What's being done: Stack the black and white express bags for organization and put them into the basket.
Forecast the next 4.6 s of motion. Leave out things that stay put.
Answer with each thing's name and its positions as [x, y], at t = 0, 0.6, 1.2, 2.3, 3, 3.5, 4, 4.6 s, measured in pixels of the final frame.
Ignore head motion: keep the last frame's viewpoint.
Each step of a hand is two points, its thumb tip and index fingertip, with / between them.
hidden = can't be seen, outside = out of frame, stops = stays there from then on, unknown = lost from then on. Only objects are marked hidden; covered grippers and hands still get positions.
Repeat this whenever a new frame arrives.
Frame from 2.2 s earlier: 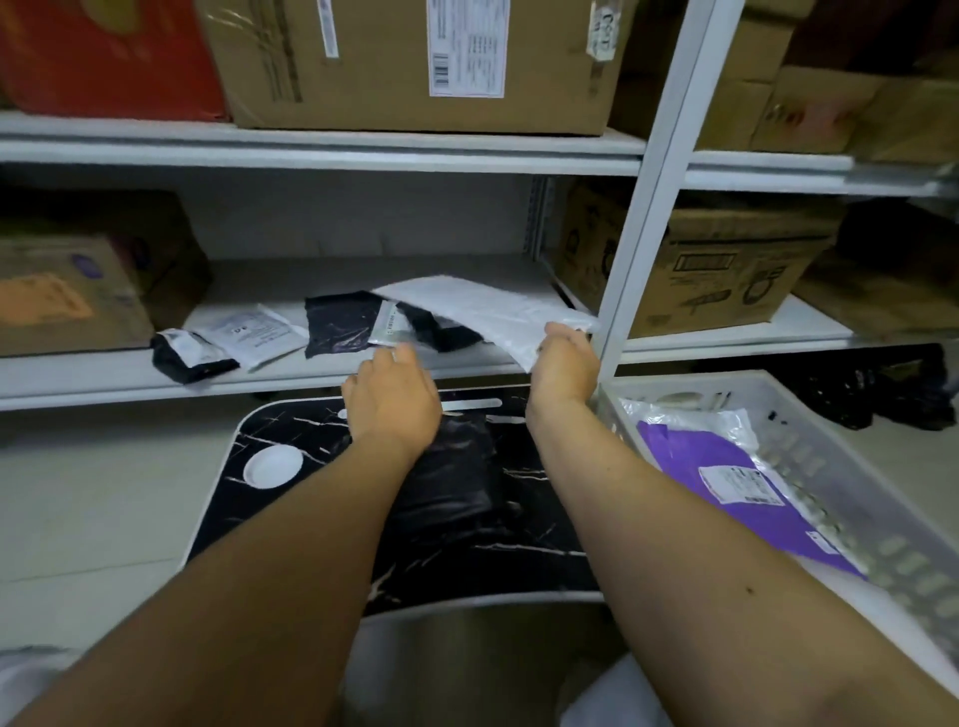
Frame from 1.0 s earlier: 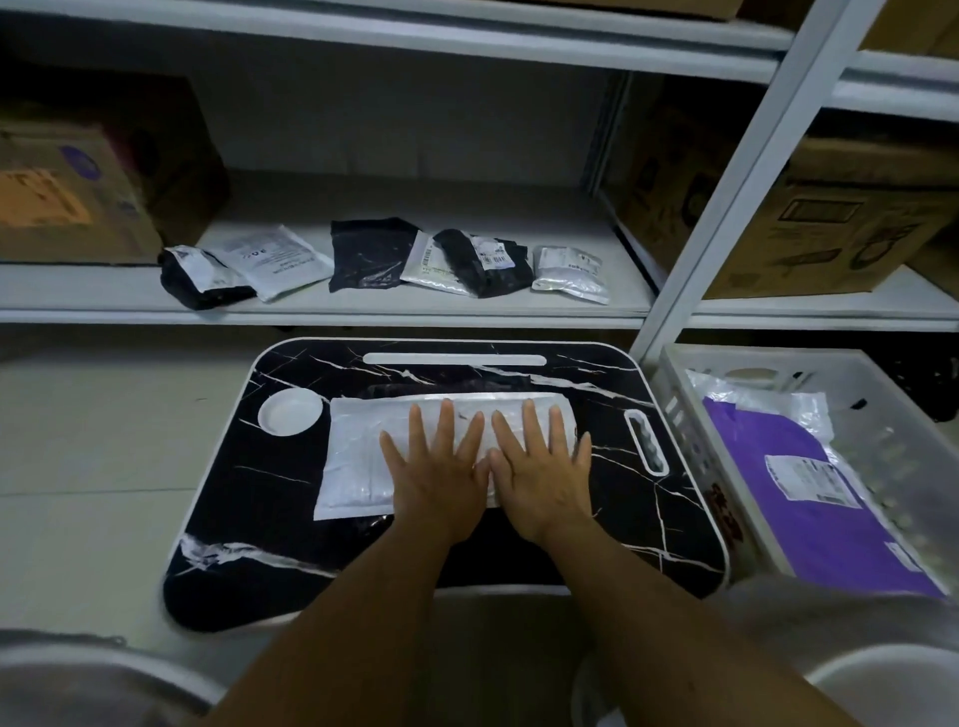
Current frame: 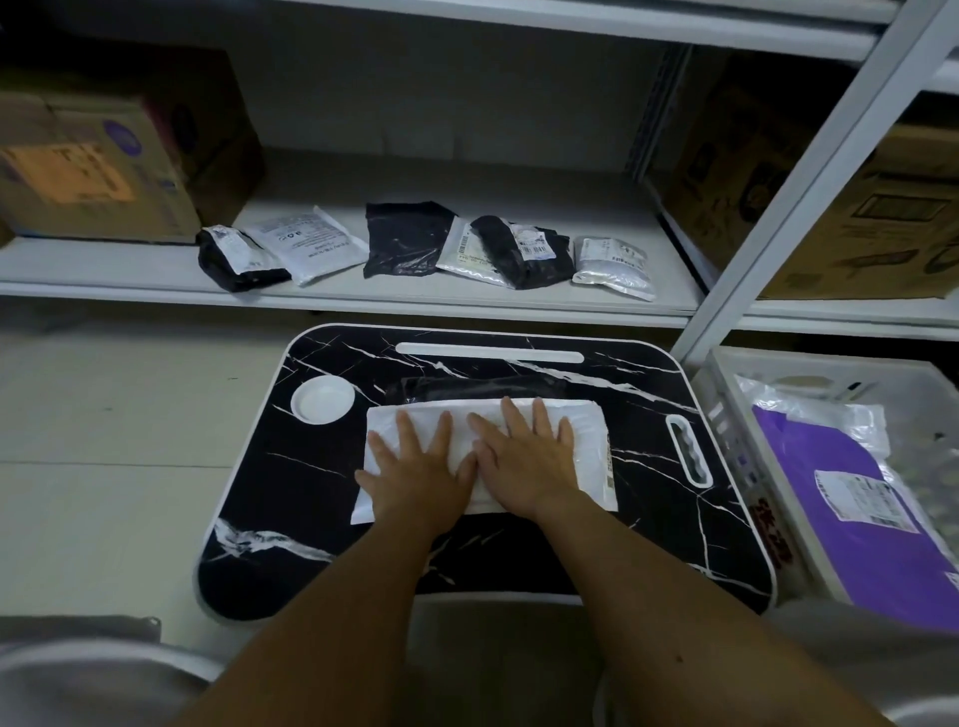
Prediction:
large white bubble mailer: [484, 457] [481, 456] [489, 457] [488, 476] [866, 419] outside outside outside
large black express bag: [479, 391] [479, 391] [479, 391] [496, 405] [732, 452] outside outside [901, 609]
left hand: [473, 451]/[445, 408] [447, 440]/[407, 406] [431, 445]/[362, 456] [430, 492]/[407, 492] unknown
right hand: [479, 437]/[473, 409] [500, 431]/[532, 398] [499, 445]/[512, 416] [540, 471]/[560, 482] [820, 401]/[814, 419] outside outside [901, 602]/outside

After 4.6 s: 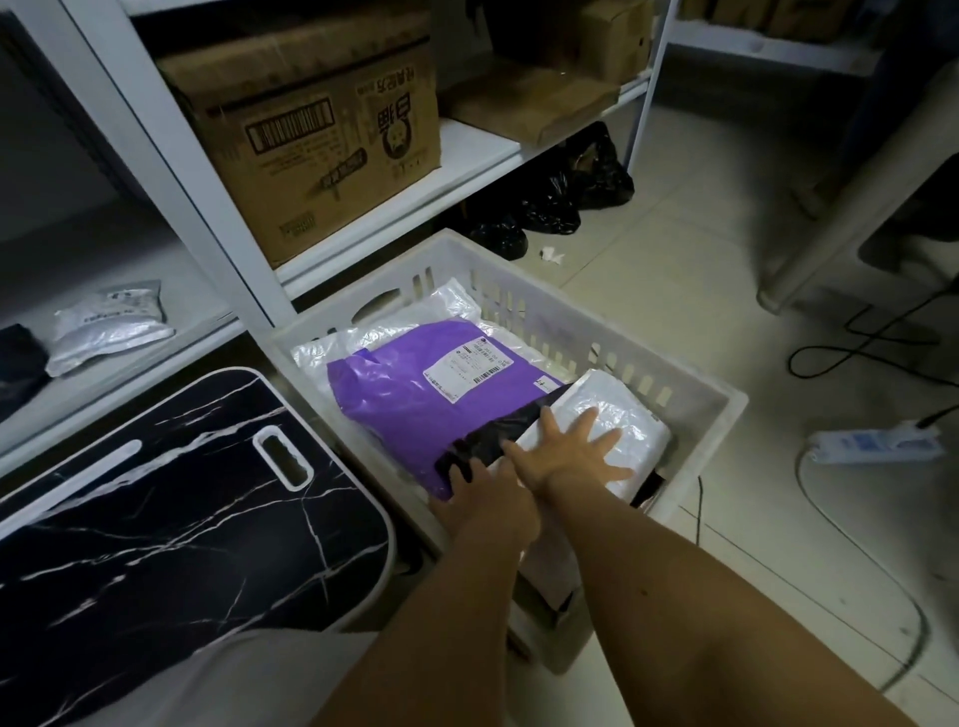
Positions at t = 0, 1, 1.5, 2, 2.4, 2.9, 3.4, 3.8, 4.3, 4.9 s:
large white bubble mailer: [577, 468] [578, 486] [541, 511] hidden hidden hidden hidden hidden hidden hidden
large black express bag: [502, 445] [511, 441] [455, 466] stops
small black bag with white label: [15, 367] [15, 367] [15, 367] [15, 367] [15, 367] outside outside [21, 631] [29, 634] [60, 635]
left hand: [517, 498]/[505, 448] [514, 486]/[511, 464] [320, 423]/[322, 376] outside outside outside outside outside outside outside
right hand: [500, 440]/[550, 404] [545, 410]/[574, 417] [398, 331]/[436, 343] outside/[50, 435] outside outside outside outside outside [6, 720]/[21, 671]

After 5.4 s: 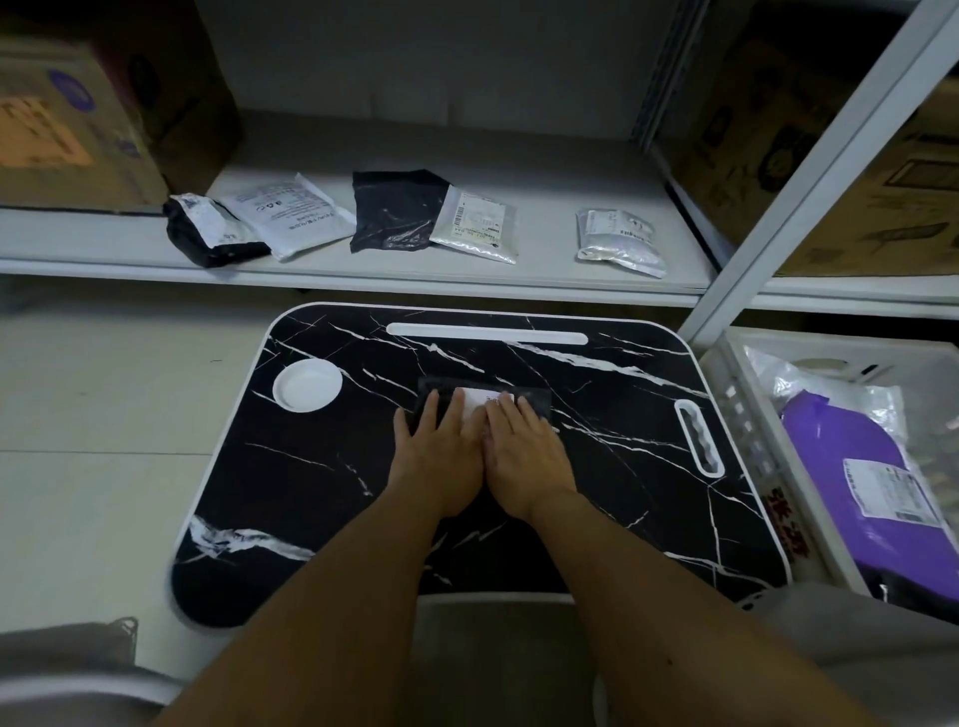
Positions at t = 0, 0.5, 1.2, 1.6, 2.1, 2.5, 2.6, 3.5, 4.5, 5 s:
small black bag with white label: [484, 424] [482, 432] [482, 435] [479, 426] [478, 430] [481, 427] [482, 430] [418, 413] stops
small puffy white express bag: [619, 241] [619, 241] [619, 241] [619, 241] [619, 241] [619, 241] [619, 241] [618, 238] [545, 335] [488, 438]
left hand: [484, 444]/[483, 395] [471, 426]/[433, 390] [465, 491]/[446, 432] [467, 438]/[467, 387] [461, 425]/[439, 387] [485, 450]/[486, 409] [492, 428]/[477, 419] [582, 255]/[567, 240] [497, 358]/[496, 351] [445, 473]/[429, 469]
right hand: [486, 429]/[491, 395] [491, 427]/[522, 398] [475, 482]/[490, 428] [466, 428]/[469, 397] [474, 427]/[485, 392] [490, 434]/[494, 410] [498, 430]/[500, 411] [636, 283]/[659, 229] [582, 379]/[592, 332] [523, 487]/[526, 454]

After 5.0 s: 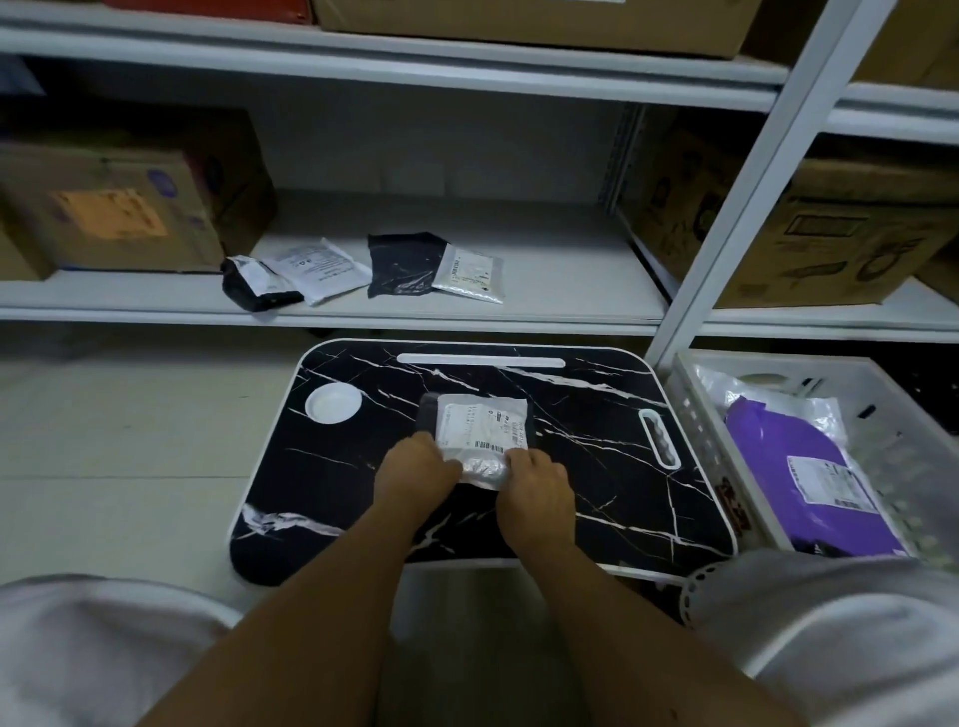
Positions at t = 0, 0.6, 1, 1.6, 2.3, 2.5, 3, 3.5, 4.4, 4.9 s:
small flat white express bag: [469, 273] [469, 273] [469, 273] [469, 273] [469, 273] [469, 273] [469, 273] [469, 273] [478, 287] [484, 370]
left hand: [447, 460]/[435, 459] [471, 493]/[470, 441] [474, 458]/[475, 443] [471, 443]/[465, 413] [469, 429]/[457, 401] [469, 429]/[451, 401] [458, 438]/[444, 399] [452, 338]/[439, 330] [411, 334]/[424, 299] [441, 409]/[442, 381]
right hand: [510, 471]/[512, 447] [472, 490]/[479, 444] [479, 461]/[479, 462] [478, 439]/[478, 419] [478, 424]/[480, 404] [479, 424]/[487, 402] [493, 418]/[497, 402] [467, 336]/[464, 311] [470, 340]/[466, 296] [462, 437]/[461, 379]

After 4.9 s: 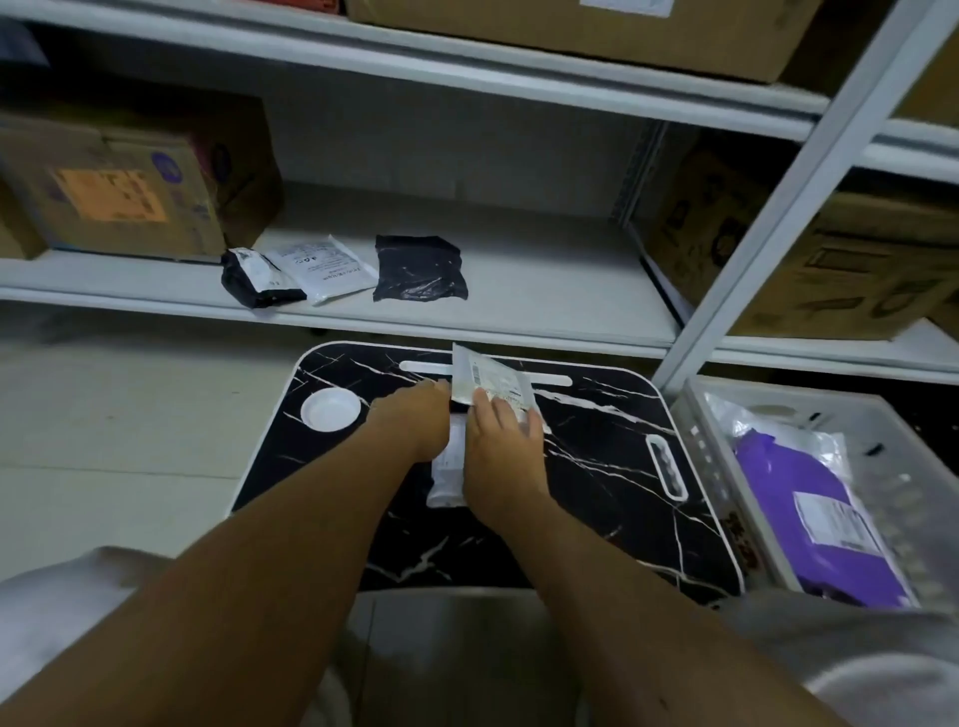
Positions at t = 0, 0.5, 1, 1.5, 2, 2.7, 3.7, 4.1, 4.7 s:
small black bag with white label: hidden hidden hidden hidden hidden hidden [559, 420] [677, 453] outside
small puffy white express bag: [454, 465] [454, 465] [454, 465] [454, 465] [454, 465] [454, 465] [511, 480] [689, 431] [949, 566]
small flat white express bag: [494, 387] [482, 445] [475, 431] [470, 447] [475, 456] [474, 455] [493, 433] [650, 379] [887, 525]
left hand: [447, 426]/[448, 395] [444, 463]/[437, 436] [480, 465]/[473, 417] [474, 468]/[471, 442] [477, 449]/[475, 416] [455, 439]/[413, 432] [478, 431]/[446, 439] [645, 363]/[587, 361] [870, 518]/[816, 475]
right hand: [467, 457]/[470, 395] [458, 526]/[448, 480] [482, 463]/[491, 424] [481, 462]/[481, 449] [482, 439]/[482, 417] [514, 423]/[544, 428] [525, 420]/[532, 447] [698, 362]/[699, 384] [929, 510]/[936, 540]

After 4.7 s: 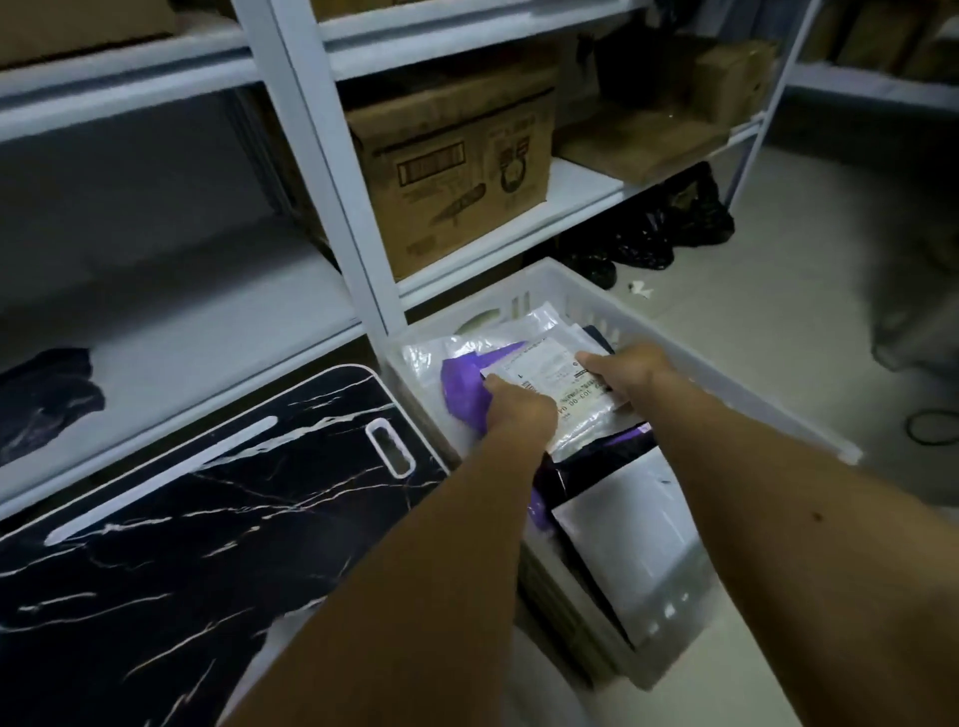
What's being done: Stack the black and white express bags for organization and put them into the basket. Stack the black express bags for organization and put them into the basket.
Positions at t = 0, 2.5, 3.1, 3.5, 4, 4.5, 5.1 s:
small flat white express bag: [557, 385] [600, 390] stops
plain black express bag: [42, 402] [42, 402] [42, 402] [42, 402] [38, 404] [50, 418] [99, 539]
left hand: [532, 395]/[491, 378] [380, 369]/[392, 373] [6, 519]/outside outside [6, 539]/[38, 532] [10, 513]/[37, 514] [47, 628]/[65, 613]
right hand: [572, 355]/[589, 375] [398, 339]/[418, 353] [56, 484]/[101, 477] [4, 515]/[32, 482] [22, 462]/[56, 445] [56, 481]/[71, 452] [104, 638]/[133, 591]

